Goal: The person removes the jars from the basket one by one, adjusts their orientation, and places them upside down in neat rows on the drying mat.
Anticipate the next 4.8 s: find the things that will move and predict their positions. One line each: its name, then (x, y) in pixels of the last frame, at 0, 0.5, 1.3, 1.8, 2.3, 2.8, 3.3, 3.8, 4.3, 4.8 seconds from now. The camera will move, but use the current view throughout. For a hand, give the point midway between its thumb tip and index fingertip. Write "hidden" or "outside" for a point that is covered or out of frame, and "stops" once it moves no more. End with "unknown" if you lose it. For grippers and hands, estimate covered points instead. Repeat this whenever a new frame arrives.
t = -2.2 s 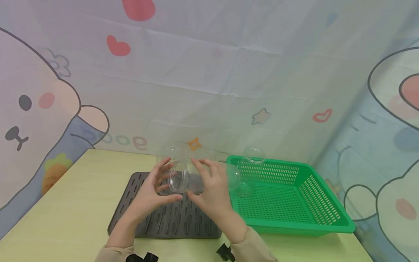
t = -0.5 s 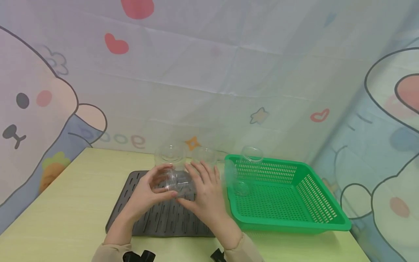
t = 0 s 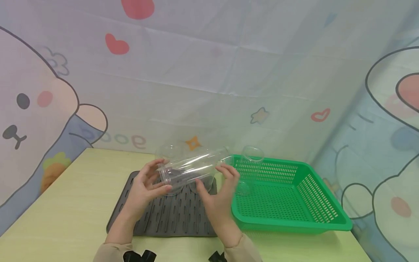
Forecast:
tall clear plastic jar: (195, 168) (197, 164) (201, 166) (200, 166) (196, 164) (181, 162) (163, 165) (146, 165) (137, 169) (135, 170)
left hand: (170, 170) (172, 171) (176, 173) (176, 174) (164, 167) (132, 165) (122, 171) (119, 178) (116, 182) (116, 182)
right hand: (206, 169) (218, 166) (206, 165) (206, 165) (201, 164) (188, 162) (167, 165) (150, 167) (142, 170) (142, 169)

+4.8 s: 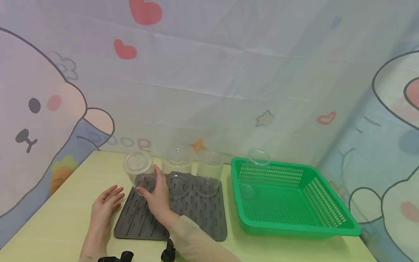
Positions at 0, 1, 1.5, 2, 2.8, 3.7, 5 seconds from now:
tall clear plastic jar: (141, 172) (145, 165) stops
right hand: (148, 172) (153, 169) (152, 179) (155, 174) (226, 152) (262, 153) (252, 162)

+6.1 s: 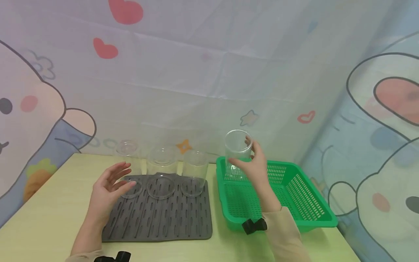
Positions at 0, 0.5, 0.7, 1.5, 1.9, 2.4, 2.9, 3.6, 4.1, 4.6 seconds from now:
tall clear plastic jar: (238, 155) (218, 165) (214, 168) (209, 179) (206, 181) (204, 181) (196, 172) (196, 170) (198, 175) (197, 178)
left hand: (135, 169) (156, 171) (164, 172) (179, 178) (181, 180) (179, 180) (171, 175) (171, 177) stops
right hand: (235, 146) (210, 160) (201, 166) (189, 179) (188, 181) (184, 183) (198, 177) (208, 171) stops

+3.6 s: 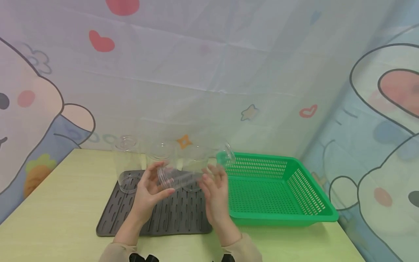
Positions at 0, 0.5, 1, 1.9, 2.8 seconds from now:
tall clear plastic jar: (196, 166) (198, 171) (197, 173) (196, 182) (196, 188)
left hand: (171, 173) (172, 175) (169, 175) (158, 171) (157, 171)
right hand: (209, 167) (207, 166) (205, 167) (199, 176) (198, 180)

